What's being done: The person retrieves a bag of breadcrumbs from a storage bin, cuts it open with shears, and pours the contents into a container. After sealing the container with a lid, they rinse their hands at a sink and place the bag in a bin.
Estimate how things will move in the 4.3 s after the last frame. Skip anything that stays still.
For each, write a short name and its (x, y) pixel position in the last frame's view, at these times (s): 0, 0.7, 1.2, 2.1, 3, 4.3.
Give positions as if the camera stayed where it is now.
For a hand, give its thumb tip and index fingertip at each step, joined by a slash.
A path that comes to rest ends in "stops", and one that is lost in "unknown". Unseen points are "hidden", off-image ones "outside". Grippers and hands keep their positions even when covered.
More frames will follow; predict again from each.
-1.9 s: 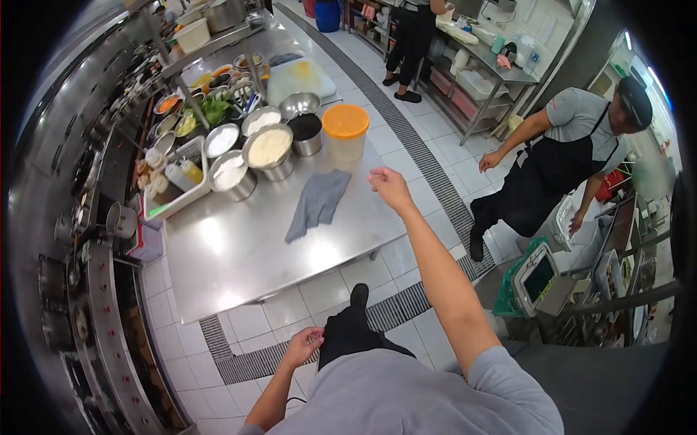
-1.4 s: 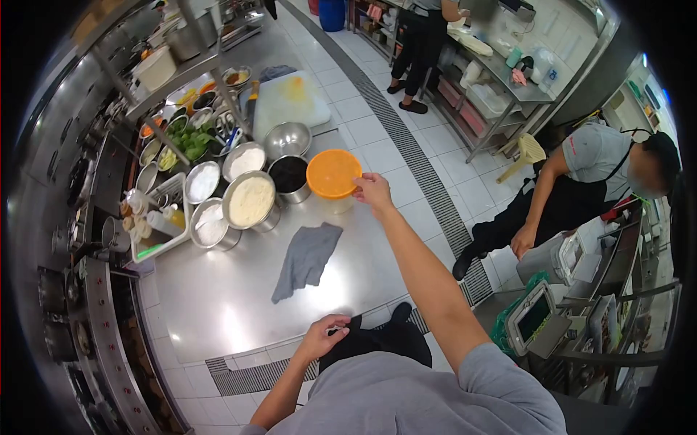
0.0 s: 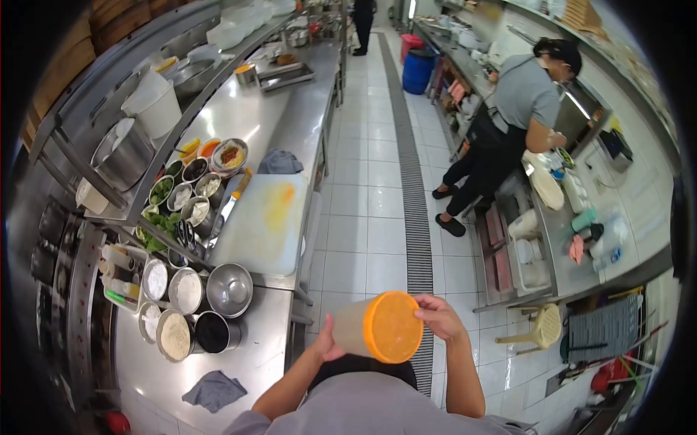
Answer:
clear container with orange lid: (378, 327) (374, 166) (292, 129) hidden hidden hidden
left hand: (325, 314)/(359, 313) (374, 276)/(368, 274) (350, 202)/(346, 203) (361, 96)/(365, 100) (362, 54)/(367, 57) (363, 49)/(362, 50)
right hand: (415, 311)/(407, 303) (398, 153)/(399, 152) (309, 117)/(313, 118) (374, 110)/(371, 110) (398, 61)/(399, 63) (408, 51)/(409, 52)

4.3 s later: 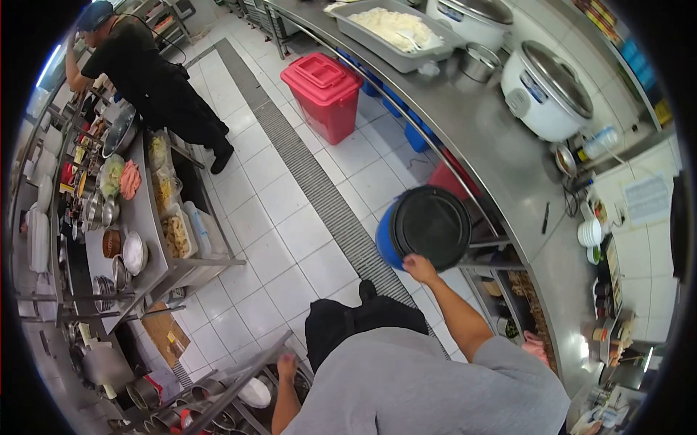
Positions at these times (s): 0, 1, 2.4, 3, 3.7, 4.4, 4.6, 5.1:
red storage bin: (330, 112) (330, 112) (330, 112) (330, 112) (330, 112) (330, 112) (323, 76) (308, 74)
red bin lid: (320, 77) (320, 77) (320, 77) (320, 77) (320, 77) (320, 77) (315, 54) (302, 50)
left hand: (295, 354)/(294, 357) (276, 119)/(276, 124) (326, 137)/(328, 139) (367, 153)/(369, 152) (390, 132)/(390, 132) (328, 67)/(332, 56) (314, 65)/(317, 55) (297, 70)/(296, 53)
right hand: (404, 265)/(406, 261) (358, 180)/(363, 183) (353, 206)/(360, 211) (418, 246)/(409, 267) (418, 237)/(421, 247) (401, 140)/(405, 133) (401, 102)/(406, 95) (418, 113)/(420, 108)

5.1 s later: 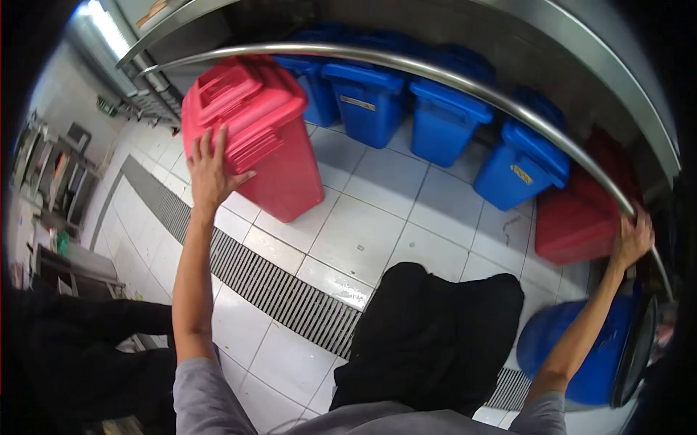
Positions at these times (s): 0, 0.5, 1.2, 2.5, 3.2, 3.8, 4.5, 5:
red storage bin: (276, 165) (287, 169) (256, 139) (230, 147) (244, 167) stops
red bin lid: (237, 103) (225, 102) (201, 91) (174, 99) (163, 94) stops
blue storage bin: (317, 100) (317, 100) (302, 96) (296, 170) (345, 216) (396, 251) (413, 256) (413, 256)
blue bin lid: (294, 63) (294, 63) (295, 53) (273, 117) (333, 194) (393, 236) (430, 244) (381, 410)
left hand: (248, 173)/(222, 125) (274, 166)/(241, 122) (240, 118)/(219, 91) (216, 126)/(196, 107) (266, 203)/(244, 207) (296, 265)/(293, 283) (362, 347)/(352, 345) outside
right hand: (628, 208)/(638, 201) (311, 115)/(325, 107) (302, 68)/(310, 77) (326, 140)/(322, 144) (447, 220)/(446, 236) (491, 222)/(490, 239) (439, 300)/(451, 280) outside

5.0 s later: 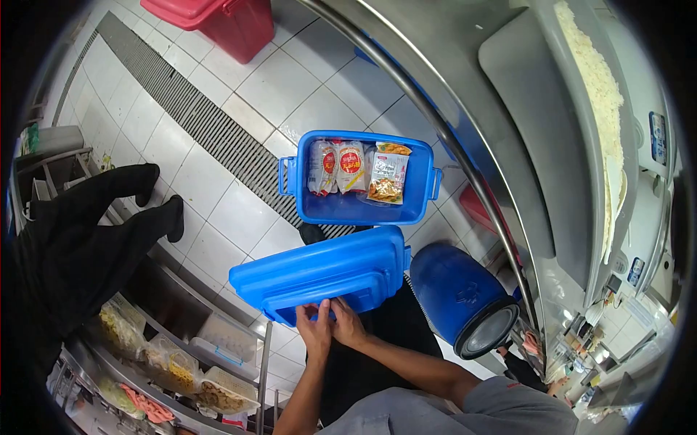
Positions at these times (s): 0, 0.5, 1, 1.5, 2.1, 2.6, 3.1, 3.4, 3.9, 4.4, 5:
blue bin lid: (320, 276) (309, 268) (268, 277) (264, 268) (258, 273) (253, 270) (253, 270) (250, 272) (257, 262) (337, 197) (362, 175)
cereal prawn mix packet: (388, 175) (388, 175) (384, 177) (387, 182) (360, 156) (360, 156) (360, 156) (360, 156) (360, 156) (360, 156) hidden
white and red flour packet: (350, 166) (350, 166) (350, 166) (350, 166) (348, 170) (336, 186) (344, 160) (344, 160) (344, 160) hidden hidden
white and red flour packet: (322, 167) (322, 167) (322, 167) (322, 167) (322, 167) (322, 167) (323, 169) (361, 186) (329, 180) hidden hidden
left hand: (326, 301)/(316, 301) (299, 291)/(295, 294) (247, 305)/(247, 310) (241, 297)/(241, 302) (234, 306)/(236, 309) (227, 302)/(230, 306) (229, 305)/(231, 308) (226, 309)/(229, 311) (238, 294)/(238, 298) (360, 192)/(349, 194) (320, 175)/(292, 169)
right hand: (324, 315)/(325, 295) (371, 278)/(358, 262) (376, 166)/(400, 151) (394, 178)/(410, 166) (342, 162)/(365, 149) (345, 198)/(347, 181) (316, 166)/(337, 146) (353, 184)/(367, 166) (322, 180)/(331, 153) (412, 202)/(420, 185) (429, 189)/(440, 188)

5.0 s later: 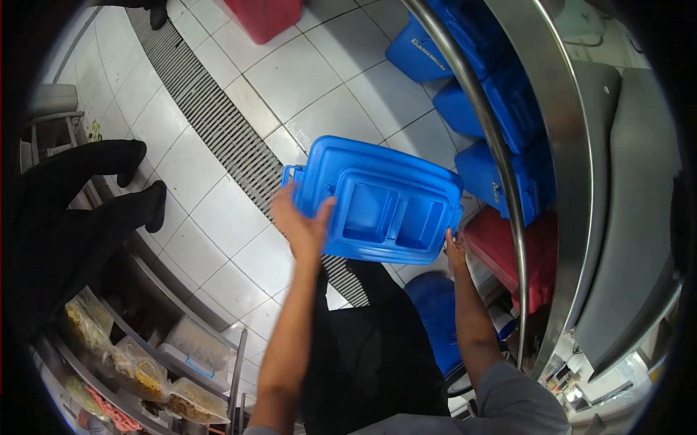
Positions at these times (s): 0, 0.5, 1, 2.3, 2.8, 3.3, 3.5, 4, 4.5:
red storage bin: (265, 17) (265, 17) (265, 17) (265, 17) outside (291, 11) (307, 64) (354, 199) (388, 229)
red bin lid: hidden hidden hidden outside outside outside (310, 44) (363, 199) (405, 240)
blue storage bin: (372, 202) (377, 199) (353, 147) (368, 97) outside hidden hidden hidden hidden
blue bin lid: (380, 202) (381, 197) (348, 135) (380, 79) hidden hidden hidden hidden hidden
left hand: (334, 200)/(301, 186) (320, 185)/(295, 171) (305, 198)/(282, 199) (335, 113)/(312, 85) (240, 154)/(241, 142) (164, 74)/(171, 65) (205, 11)/(195, 7) (275, 94)/(276, 121) (287, 187)/(264, 168)
right hand: (447, 228)/(456, 225) (448, 223)/(448, 226) (383, 203)/(366, 210) (366, 130)/(412, 122) outside (352, 64)/(335, 74) (412, 138)/(388, 143) (452, 256)/(444, 265) (415, 238)/(425, 242)

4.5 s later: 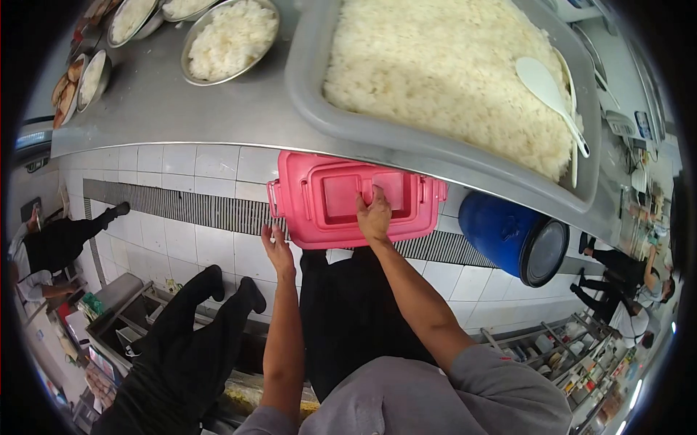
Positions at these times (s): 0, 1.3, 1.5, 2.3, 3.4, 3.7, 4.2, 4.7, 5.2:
red storage bin: (357, 202) (357, 202) (357, 202) (357, 202) (343, 189) (337, 189) (325, 193) (243, 151) (172, 138)
red bin lid: (362, 198) (439, 300) (444, 288) (356, 206) (342, 188) (326, 192) (294, 199) (201, 164) (114, 155)
orange breadcrumb bag: hidden (346, 201) (327, 213) (269, 292) (270, 242) (259, 226) (255, 251) (270, 316) (245, 297)
left hand: (273, 226)/(265, 225) (329, 209)/(327, 204) (310, 236)/(307, 229) (256, 320)/(249, 310) (276, 239)/(266, 211) (278, 227)/(266, 200) (262, 277)/(247, 257) (269, 332)/(258, 317) (253, 323)/(246, 306)
right hand: (355, 194)/(372, 189) (471, 318)/(465, 322) (471, 303)/(467, 308) (360, 190)/(380, 192) (423, 162)/(435, 155) (415, 166)/(432, 163) (400, 201)/(416, 204) (249, 160)/(273, 165) (304, 277)/(313, 258)

